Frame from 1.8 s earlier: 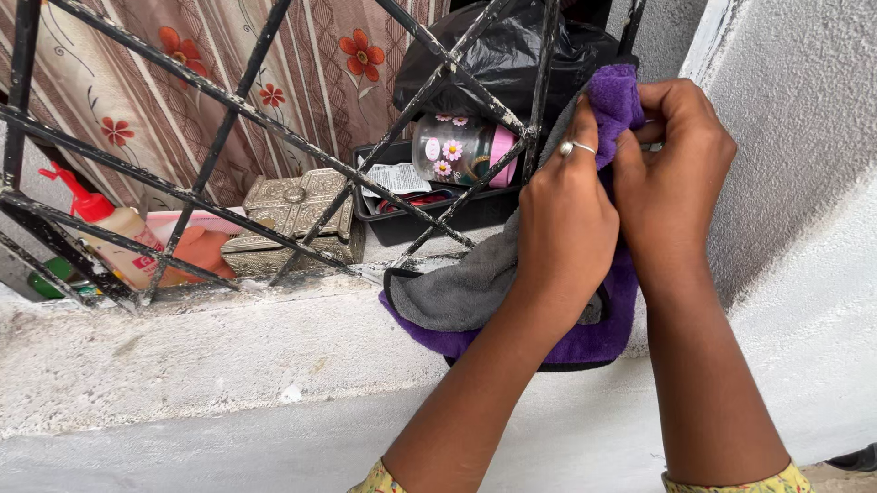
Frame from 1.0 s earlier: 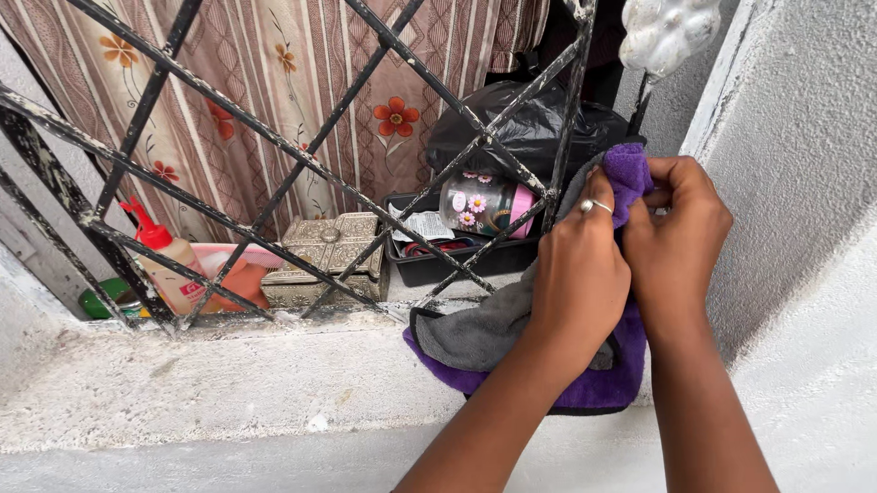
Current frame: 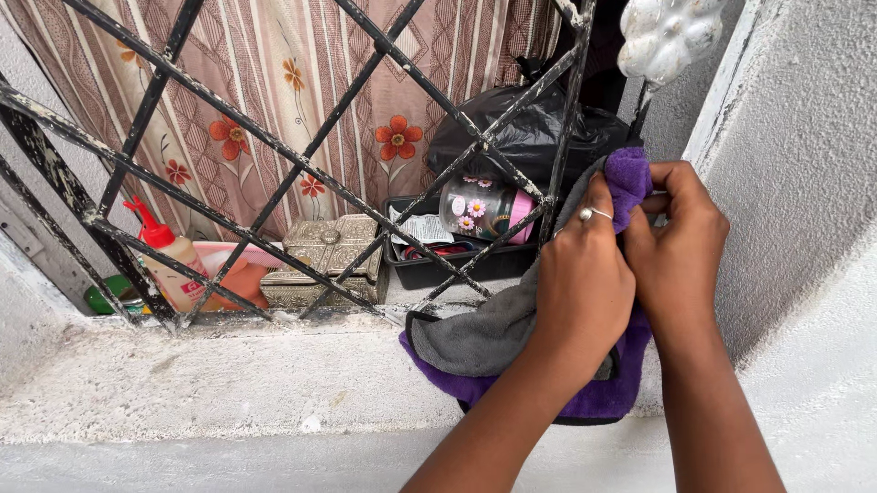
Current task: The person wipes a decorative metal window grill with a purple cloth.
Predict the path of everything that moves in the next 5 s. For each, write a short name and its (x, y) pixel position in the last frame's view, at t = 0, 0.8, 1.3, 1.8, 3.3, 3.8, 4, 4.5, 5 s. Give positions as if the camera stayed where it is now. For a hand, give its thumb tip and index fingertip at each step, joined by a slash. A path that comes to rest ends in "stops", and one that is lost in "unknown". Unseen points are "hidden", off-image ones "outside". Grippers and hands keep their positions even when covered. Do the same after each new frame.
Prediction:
purple and grey cloth: (545, 308) (547, 313) (534, 347) (544, 369) (491, 333) (497, 323) (501, 336) (518, 339) (511, 306)
left hand: (609, 228)/(595, 171) (609, 212)/(598, 155) (588, 287)/(588, 264) (539, 329)/(551, 274) (427, 204)/(437, 173) (456, 215)/(462, 186) (470, 238)/(457, 200) (500, 274)/(482, 216) (493, 168)/(509, 117)
right hand: (627, 196)/(637, 181) (632, 186)/(646, 169) (610, 269)/(617, 251) (610, 313)/(614, 290) (495, 221)/(504, 171) (522, 210)/(508, 172) (525, 222)/(511, 176) (550, 233)/(533, 190) (521, 186)/(531, 164)

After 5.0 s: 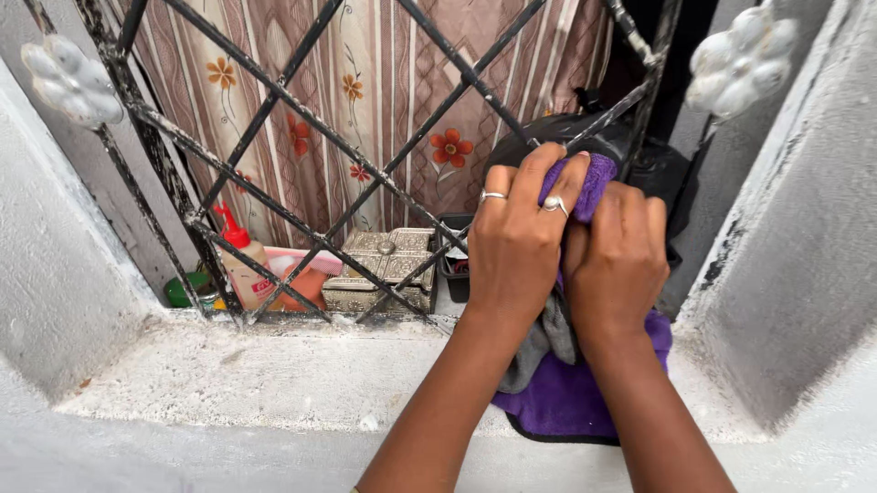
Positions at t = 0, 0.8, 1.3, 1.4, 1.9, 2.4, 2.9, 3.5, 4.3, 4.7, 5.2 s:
purple and grey cloth: (569, 322) (523, 307) (521, 312) (523, 310) (519, 307) (506, 310) (512, 274) (530, 271) (490, 308) (504, 328) (518, 318)
left hand: (559, 195)/(580, 151) (465, 210)/(464, 165) (468, 218)/(461, 186) (467, 220)/(460, 186) (457, 202)/(458, 191) (462, 192)/(467, 182) (496, 206)/(499, 184) (549, 194)/(553, 186) (445, 215)/(451, 209) (448, 239)/(448, 219) (464, 216)/(464, 195)
right hand: (581, 212)/(592, 192) (538, 212)/(519, 184) (527, 219)/(507, 184) (525, 216)/(506, 183) (507, 180)/(514, 178) (513, 170)/(518, 163) (505, 195)/(519, 171) (504, 194)/(527, 158) (500, 206)/(499, 196) (498, 240)/(479, 208) (506, 215)/(498, 194)

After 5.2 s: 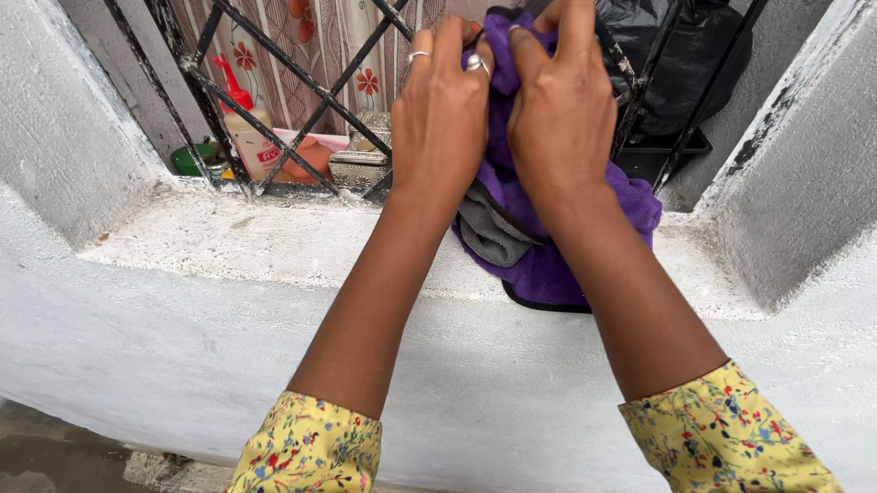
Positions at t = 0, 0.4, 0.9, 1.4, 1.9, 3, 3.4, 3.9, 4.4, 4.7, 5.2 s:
purple and grey cloth: (528, 185) (519, 169) (489, 188) (459, 184) (475, 216) (467, 220) (447, 206) (440, 222) (408, 234) (385, 211) (382, 226)
left hand: (479, 67)/(480, 43) (463, 68)/(472, 28) (442, 102)/(446, 73) (402, 76)/(413, 23) (442, 149)/(452, 119) (372, 159)/(379, 145) (407, 124)/(406, 137) (359, 173)/(366, 168) (329, 171)/(344, 145) (309, 116)/(315, 104) (323, 126)/(325, 120)
right hand: (526, 61)/(519, 33) (551, 74)/(528, 36) (505, 117)/(482, 73) (441, 104)/(442, 75) (489, 174)/(489, 148) (422, 168)/(409, 127) (449, 141)/(430, 96) (413, 182)/(397, 142) (361, 190)/(363, 164) (339, 138)/(340, 110) (347, 151)/(347, 120)

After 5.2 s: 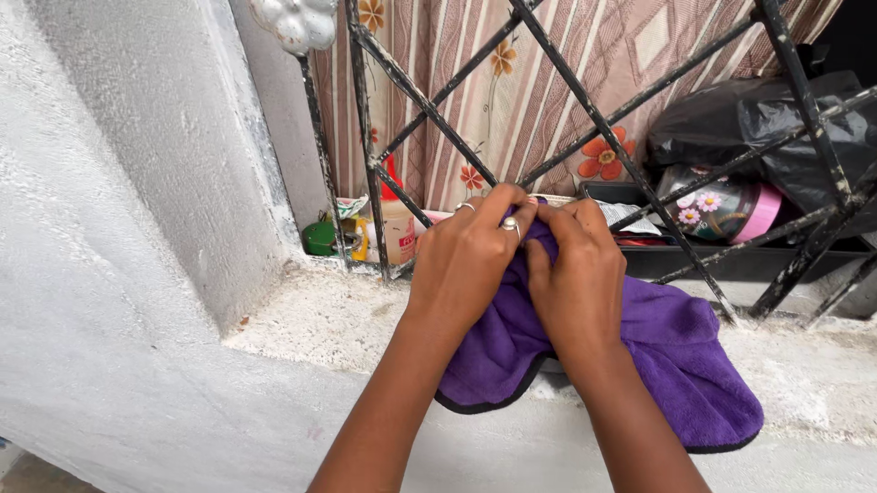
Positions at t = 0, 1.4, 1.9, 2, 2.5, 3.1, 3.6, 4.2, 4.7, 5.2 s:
purple and grey cloth: (582, 331) (500, 319) (492, 322) (478, 312) (485, 322) (453, 311) (429, 298) (446, 308) (410, 285) (405, 264)
left hand: (523, 223)/(520, 216) (420, 229)/(433, 212) (414, 255)/(418, 245) (397, 225)/(397, 218) (418, 252)/(419, 240) (391, 230)/(392, 221) (370, 206)/(375, 189) (381, 222)/(395, 189) (361, 162)/(368, 135) (365, 163)/(376, 124)
right hand: (534, 246)/(540, 216) (444, 242)/(445, 212) (437, 268)/(440, 249) (418, 246)/(419, 224) (438, 268)/(444, 251) (415, 244)/(419, 225) (398, 216)/(396, 195) (416, 228)/(412, 206) (383, 154)/(374, 128) (440, 157)/(421, 126)

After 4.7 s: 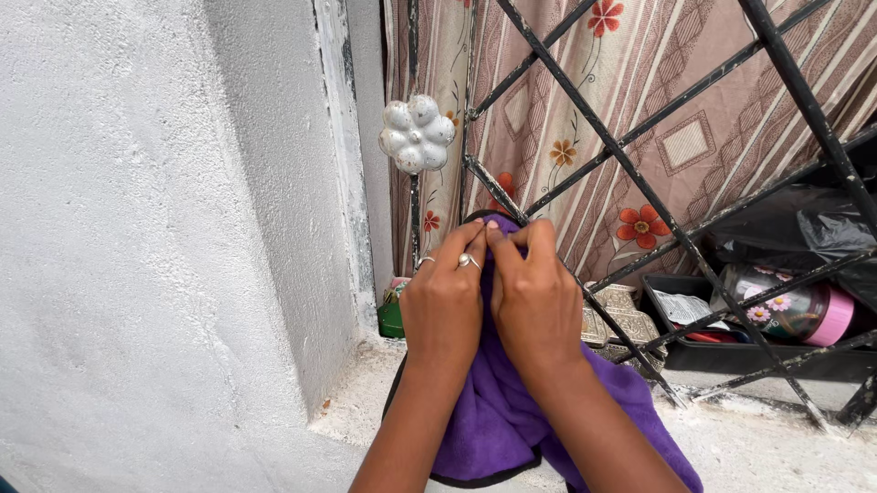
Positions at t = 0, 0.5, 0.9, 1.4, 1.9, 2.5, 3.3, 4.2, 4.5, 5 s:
purple and grey cloth: (518, 377) (530, 363) (557, 348) (597, 331) (588, 317) (701, 261) (670, 264) (695, 264) (707, 259) (716, 260)
left hand: (475, 253)/(482, 230) (495, 264)/(510, 231) (540, 226)/(547, 192) (589, 184)/(592, 159) (554, 212)/(570, 177) (695, 133)/(692, 105) (667, 163)/(675, 125) (697, 162)/(697, 148) (710, 149)/(715, 124) (717, 139)/(724, 104)
right hand: (498, 250)/(492, 226) (565, 263)/(552, 236) (573, 226)/(565, 197) (622, 192)/(613, 160) (607, 224)/(596, 186) (733, 143)/(729, 82) (714, 178)/(710, 120) (735, 169)/(744, 86) (740, 154)/(742, 94) (749, 146)/(753, 64)

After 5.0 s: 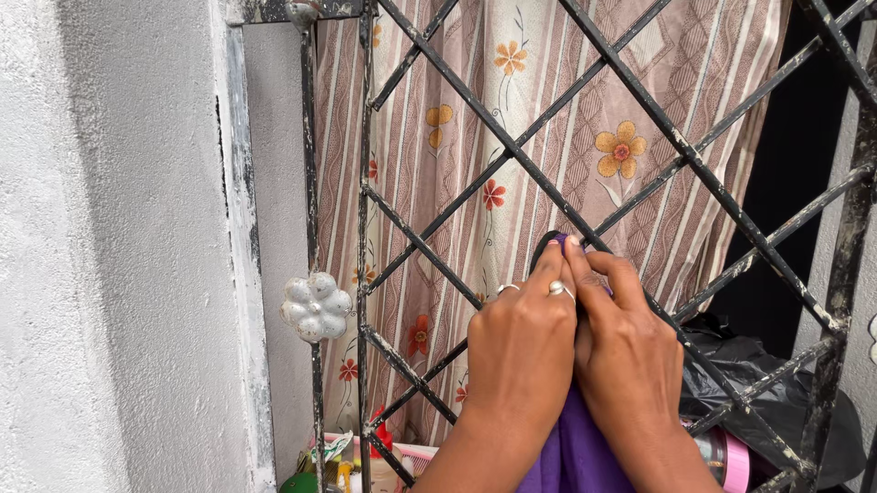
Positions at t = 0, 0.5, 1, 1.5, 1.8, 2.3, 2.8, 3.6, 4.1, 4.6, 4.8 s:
purple and grey cloth: (573, 411) (527, 418) (614, 362) (628, 352) (625, 369) (718, 324) (733, 66) (611, 181) (580, 186) (566, 162) (581, 173)
left hand: (553, 305)/(554, 277) (494, 337)/(511, 293) (587, 292)/(605, 244) (618, 225)/(609, 226) (599, 232)/(593, 224) (725, 471)/(670, 350) outside (656, 56)/(648, 50) (646, 70)/(645, 57) (628, 41)/(623, 35) (633, 68)/(627, 55)
right hand: (582, 308)/(567, 248) (550, 340)/(523, 292) (642, 289)/(624, 241) (658, 230)/(641, 176) (647, 242)/(627, 191) (844, 151)/(815, 145) outside (632, 107)/(654, 103) (664, 102)/(671, 105) (621, 90)/(639, 93) (627, 109)/(652, 114)

